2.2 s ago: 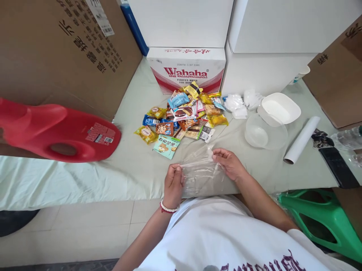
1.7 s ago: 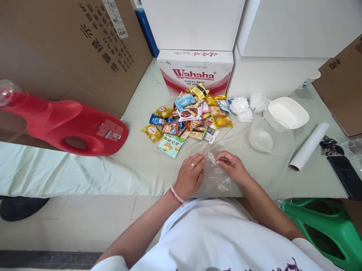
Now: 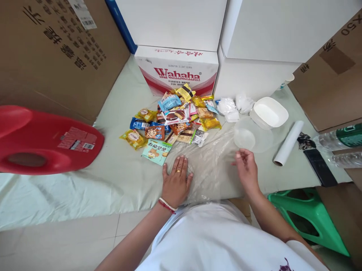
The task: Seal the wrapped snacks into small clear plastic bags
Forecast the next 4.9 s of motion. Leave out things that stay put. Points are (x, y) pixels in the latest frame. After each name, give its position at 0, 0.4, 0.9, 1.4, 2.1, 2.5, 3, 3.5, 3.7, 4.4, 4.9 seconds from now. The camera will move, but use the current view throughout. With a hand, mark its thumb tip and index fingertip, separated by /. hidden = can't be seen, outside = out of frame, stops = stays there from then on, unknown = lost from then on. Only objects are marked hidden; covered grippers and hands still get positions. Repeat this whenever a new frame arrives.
clear plastic bag: (210, 166) (206, 165) (188, 158) (188, 166) (215, 170) (209, 165) (203, 164) (200, 162) (202, 165) (208, 166) (197, 164)
yellow wrapped cake: (210, 123) (210, 123) (208, 122) (182, 136) (195, 160) (199, 168) (200, 170) (200, 170) (200, 170) (200, 165) (196, 164)
left hand: (191, 173)/(189, 158) (188, 173)/(187, 158) (195, 176)/(193, 160) (202, 188)/(199, 164) (201, 184)/(195, 162) (189, 193)/(188, 173) (178, 183)/(179, 187) (182, 162)/(171, 150) (182, 161)/(173, 152) (200, 172)/(204, 168) (197, 181)/(203, 167)
right hand: (234, 156)/(234, 150) (226, 160)/(227, 163) (215, 129)/(213, 118) (176, 144)/(171, 132) unknown

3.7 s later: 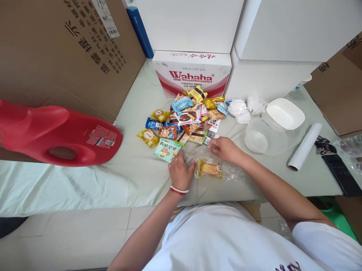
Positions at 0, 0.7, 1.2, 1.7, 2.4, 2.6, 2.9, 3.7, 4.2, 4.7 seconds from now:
clear plastic bag: (212, 166) (218, 167) (207, 164) (201, 166) (261, 123) (276, 112) stops
yellow wrapped cake: (210, 169) (210, 165) (206, 164) (201, 167) (260, 123) (276, 112) stops
clear round plastic bowl: (265, 138) (265, 138) (265, 138) (265, 138) (265, 138) (265, 138) (263, 135) (253, 98) (254, 103) (254, 103)
clear plastic bag: (243, 118) (243, 118) (243, 118) (243, 118) (243, 118) (243, 118) (243, 118) (243, 118) (241, 121) (212, 158)
left hand: (193, 161)/(183, 152) (211, 173)/(214, 169) (207, 181)/(213, 168) (198, 166)/(198, 160) (188, 184)/(184, 178) (187, 184)/(184, 179) (190, 177)/(191, 176) (180, 185)/(183, 183) (180, 190)/(183, 188) (210, 162)/(208, 165)
right hand: (211, 151)/(209, 151) (216, 181)/(208, 181) (216, 164)/(215, 167) (200, 177)/(202, 166) unknown

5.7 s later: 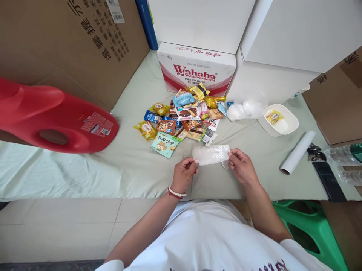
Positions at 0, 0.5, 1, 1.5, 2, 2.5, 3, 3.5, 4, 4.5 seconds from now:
clear plastic bag: (210, 155) (210, 153) (209, 155) (210, 155) (213, 161) (200, 162) (204, 160) (205, 162) (210, 171) (204, 166)
left hand: (199, 162)/(199, 164) (206, 168)/(210, 168) (206, 169)/(210, 169) (207, 165)/(207, 167) (198, 164)/(198, 167) (189, 160)/(182, 162) (202, 172)/(198, 159) (201, 160)/(197, 164) (200, 172)/(197, 163) (190, 157)/(187, 162)
right hand: (229, 153)/(230, 155) (211, 158)/(212, 163) (207, 160)/(208, 163) (210, 162)/(210, 161) (236, 164)/(234, 167) (218, 162)/(219, 164) (210, 161)/(211, 164) (215, 163)/(215, 166) (232, 170)/(230, 172) (226, 180)/(224, 178)

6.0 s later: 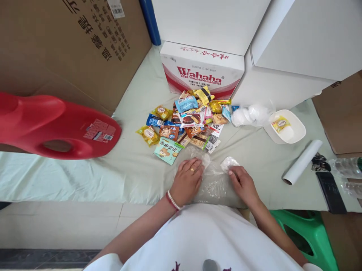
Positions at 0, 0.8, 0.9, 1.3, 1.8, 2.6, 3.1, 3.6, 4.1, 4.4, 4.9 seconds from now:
clear plastic bag: (210, 179) (212, 179) (214, 185) (205, 182) (202, 187) (200, 184) (200, 186) (196, 185) (199, 186) (196, 182) (194, 170)
green-edged wafer packet: (199, 140) (223, 146) (211, 165) (241, 171) (192, 190) (174, 213) stops
green-edged wafer packet: (184, 140) (184, 140) (184, 140) (184, 140) (184, 140) (181, 145) (189, 176) (188, 178) (189, 181) (195, 176) (195, 176)
left hand: (198, 177)/(204, 171) (193, 175)/(193, 161) (194, 177)/(192, 162) (185, 181)/(182, 165) (174, 178)/(177, 164) (171, 183)/(174, 171) (164, 186)/(168, 176) (164, 188)/(168, 176) (164, 213)/(180, 203) (170, 211)/(177, 207) (171, 177)/(168, 180)
right hand: (233, 172)/(230, 171) (230, 148)/(230, 143) (223, 163)/(222, 158) (252, 170)/(253, 166) (198, 182)/(196, 167) (185, 142)/(176, 140) (192, 183)/(187, 167) (196, 186)/(192, 175) (199, 188)/(190, 175) (219, 209)/(214, 200) (212, 163)/(213, 164)

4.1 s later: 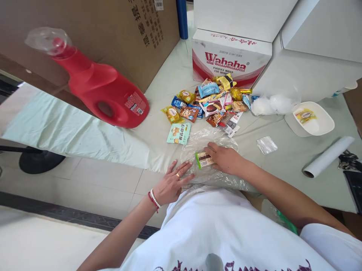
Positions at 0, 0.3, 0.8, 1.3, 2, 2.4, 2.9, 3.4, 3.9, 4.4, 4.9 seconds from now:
clear plastic bag: (214, 164) (212, 159) (212, 148) (210, 150) (211, 151) (213, 152) (198, 147) (201, 150) (249, 152) (341, 119) (308, 123)
green-edged wafer packet: (206, 152) (206, 152) (206, 152) (206, 152) (205, 145) (208, 148) (197, 145) (201, 148) (256, 151) (340, 120) (308, 123)
green-edged wafer packet: (205, 159) (211, 156) (211, 156) (211, 156) (205, 150) (207, 152) (197, 148) (199, 151) (241, 154) (338, 120) (308, 123)
left hand: (180, 183)/(195, 176) (186, 180)/(192, 179) (189, 153)/(186, 155) (190, 150)/(186, 145) (193, 153)/(195, 152) (204, 161)/(203, 148) (201, 159)/(204, 150) (201, 154)/(196, 149) (235, 177)/(250, 166) (217, 165)/(226, 155) (210, 165)/(217, 160)
right hand: (215, 165)/(207, 152) (233, 186)/(228, 179) (229, 144)/(229, 145) (208, 136)/(207, 136) (209, 166)/(198, 163) (230, 151)/(229, 147) (203, 149)/(201, 150) (208, 154)/(202, 151) (243, 162)/(241, 161) (336, 121)/(342, 120) (311, 125)/(314, 126)

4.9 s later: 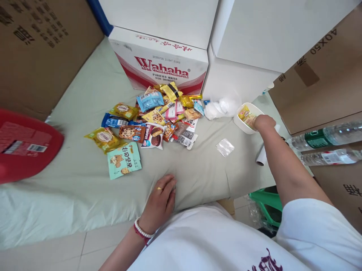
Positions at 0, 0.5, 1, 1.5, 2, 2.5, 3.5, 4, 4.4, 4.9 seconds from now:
clear plastic bag: (225, 148) (223, 146) (204, 163) (197, 164) (194, 166) (187, 160) (196, 166) (201, 156) (200, 155) (199, 154)
left hand: (172, 191)/(179, 182) (174, 187)/(179, 184) (202, 168)/(203, 172) (187, 173)/(186, 175) (189, 176)/(186, 177) (181, 171)/(182, 172) (151, 149)/(154, 150) (212, 178)/(205, 172) (200, 169)/(201, 165) (206, 166)/(205, 167)
right hand: (254, 121)/(257, 121) (224, 152)/(222, 152) (210, 164)/(202, 162) (217, 159)/(217, 158) (195, 168)/(197, 170) (221, 165)/(215, 168) (215, 167)/(217, 168) (214, 173)/(213, 175) stops

